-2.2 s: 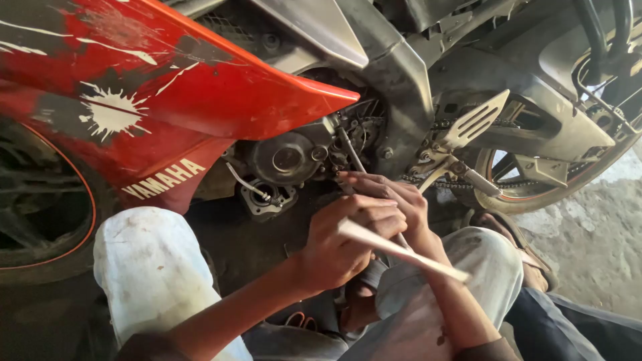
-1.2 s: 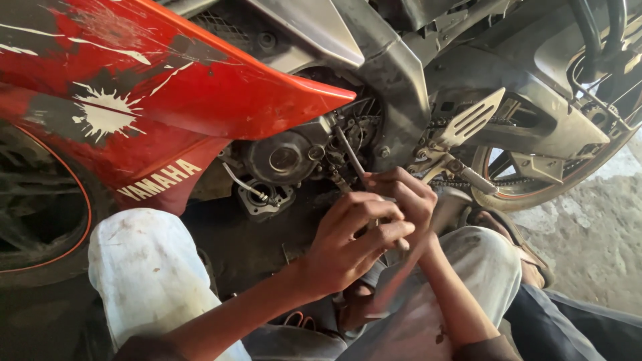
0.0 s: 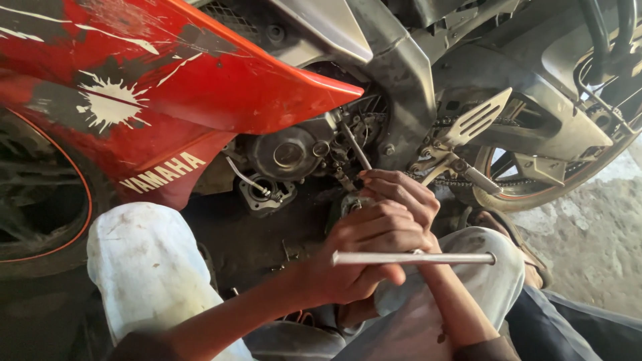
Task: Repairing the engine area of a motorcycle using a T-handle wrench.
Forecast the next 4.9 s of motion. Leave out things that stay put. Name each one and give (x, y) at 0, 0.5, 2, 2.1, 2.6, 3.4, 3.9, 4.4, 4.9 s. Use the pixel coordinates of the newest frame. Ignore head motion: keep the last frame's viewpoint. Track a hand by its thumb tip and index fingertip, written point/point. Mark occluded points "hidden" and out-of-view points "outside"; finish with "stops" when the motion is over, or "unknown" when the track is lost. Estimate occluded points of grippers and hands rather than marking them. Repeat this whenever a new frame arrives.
metal T-handle wrench: (388, 202) (391, 203) (337, 251) (338, 252) (350, 240) (345, 234) (345, 226) (342, 236) (343, 236)
left hand: (403, 282)/(422, 242) (424, 295)/(429, 253) (368, 345)/(365, 304) (370, 339)/(366, 304) (373, 285)/(382, 273) (366, 277)/(374, 260) (371, 283)/(382, 258) (359, 286)/(375, 261) (361, 273)/(374, 253)
right hand: (365, 197)/(368, 184) (366, 197)/(372, 190) (330, 257)/(327, 240) (329, 254)/(329, 240) (337, 238)/(332, 221) (343, 234)/(335, 218) (339, 243)/(326, 217) (335, 238)/(332, 221) (337, 243)/(336, 222)

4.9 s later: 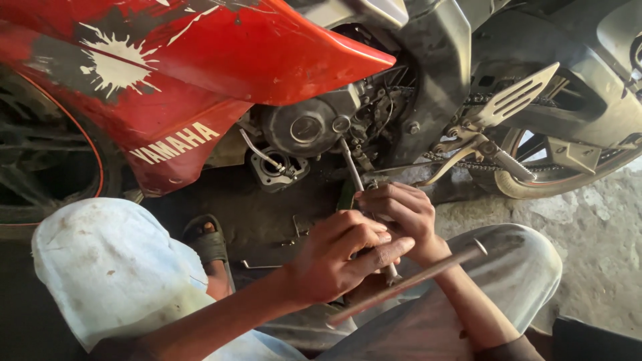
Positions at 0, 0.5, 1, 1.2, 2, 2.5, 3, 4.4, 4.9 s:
left hand: (391, 262)/(408, 243) (392, 264)/(411, 246) (389, 272)/(410, 243) (383, 260)/(396, 241) (384, 275)/(401, 258) (399, 287)/(412, 270) (402, 282)/(417, 257) (380, 274)/(389, 267) (378, 272)/(392, 262)
right hand: (364, 227)/(365, 205) (364, 231)/(364, 205) (361, 227)/(358, 204) (360, 227)/(365, 207) (363, 241)/(347, 211) (372, 233)/(369, 213) (372, 239)/(365, 219) (368, 241)/(360, 218) (387, 247)/(387, 196)

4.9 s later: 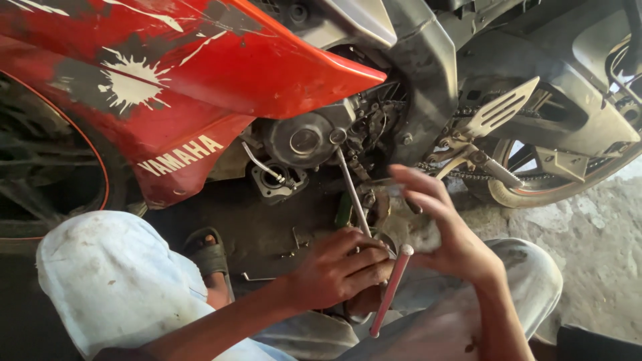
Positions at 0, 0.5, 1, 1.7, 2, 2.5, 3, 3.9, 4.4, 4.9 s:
metal T-handle wrench: (367, 231) (368, 233) (364, 231) (345, 267) (324, 250) (316, 201) (284, 190) (284, 198) (299, 189) (292, 212)
left hand: (379, 277)/(392, 267) (381, 280)/(397, 267) (380, 288)/(394, 270) (342, 283)/(343, 271) (347, 282)/(355, 265) (342, 263)/(357, 247) (308, 218)/(312, 208) (283, 243)/(307, 172) (277, 270)/(319, 268) (308, 227)/(316, 212)
right hand: (387, 252)/(385, 202) (386, 294)/(407, 278) (384, 270)/(432, 221) (342, 288)/(333, 263) (306, 265)/(296, 247) (293, 172)/(287, 160) (378, 272)/(388, 196) (319, 267)/(315, 247) (367, 232)/(326, 199) (341, 293)/(308, 272)

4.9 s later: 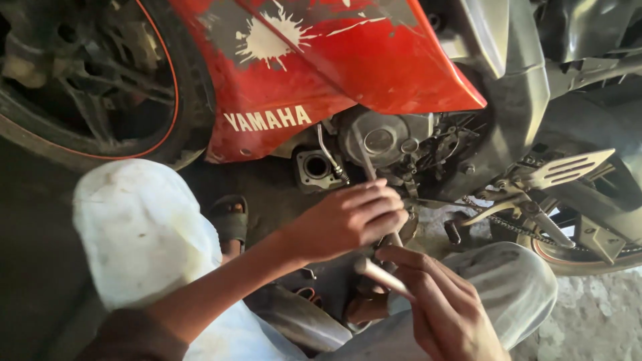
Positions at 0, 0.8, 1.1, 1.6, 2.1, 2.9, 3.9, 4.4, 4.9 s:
metal T-handle wrench: (381, 207) (355, 212) (356, 215) (355, 215) (355, 213) (344, 205) (359, 219) (357, 219) (346, 212)
left hand: (386, 225)/(401, 214) (360, 234)/(371, 226) (359, 231)/(371, 223) (359, 232)/(371, 223) (359, 222)/(368, 211) (349, 209)/(355, 193) (352, 219)/(366, 210) (348, 257)/(393, 216) (385, 324)/(370, 245)
right hand: (413, 297)/(392, 268) (377, 298)/(363, 271) (374, 296)/(366, 273) (377, 298)/(366, 275) (354, 290)/(355, 264) (313, 246)/(319, 244) (312, 266)/(353, 274) (344, 273)/(344, 269) (342, 294)/(325, 270)

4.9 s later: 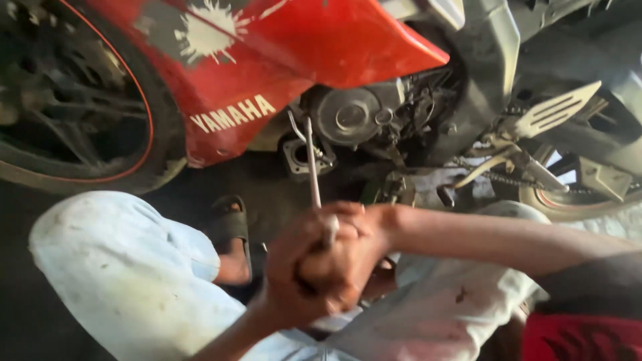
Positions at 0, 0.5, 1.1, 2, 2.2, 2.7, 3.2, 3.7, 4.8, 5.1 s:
metal T-handle wrench: (316, 201) (325, 198) (316, 205) (329, 201) (333, 200) (332, 200) (329, 192) (319, 197) (333, 205) (327, 204)
left hand: (358, 301)/(331, 227) (373, 270)/(371, 240) (362, 244)/(365, 246) (359, 207)/(356, 240) (353, 210)/(354, 242) (318, 223)/(335, 171) (325, 192)/(327, 179) (313, 194)/(323, 181) (322, 198)/(337, 181) (330, 192)/(326, 177)
right hand: (331, 283)/(310, 262) (332, 279)/(329, 280) (311, 294)/(346, 244) (344, 246)/(344, 247) (353, 238)/(364, 229) (326, 240)/(352, 231) (318, 230)/(330, 192) (315, 216)/(309, 198) (332, 222)/(325, 209) (312, 220)/(321, 209)

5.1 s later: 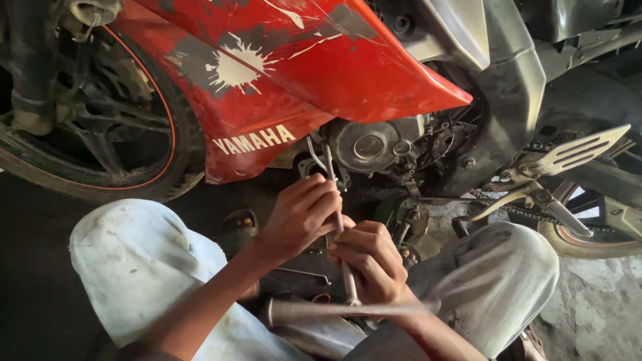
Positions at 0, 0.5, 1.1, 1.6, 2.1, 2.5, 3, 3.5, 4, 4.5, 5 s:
left hand: (344, 219)/(340, 204) (339, 224)/(346, 214) (344, 227)/(344, 220) (344, 225)/(351, 217) (343, 236)/(361, 218) (353, 235)/(372, 220) (345, 223)/(346, 214) (344, 231)/(351, 219) (346, 221)/(352, 209) (335, 210)/(350, 199) (325, 189)/(340, 178)
right hand: (326, 253)/(336, 245) (329, 253)/(337, 246) (340, 251)/(342, 248) (334, 259)/(343, 250) (339, 257)/(348, 246) (337, 257)/(342, 246) (337, 256)/(344, 249) (332, 255)/(340, 252) (332, 256)/(338, 247) (337, 241)/(348, 229) (329, 209)/(334, 199)

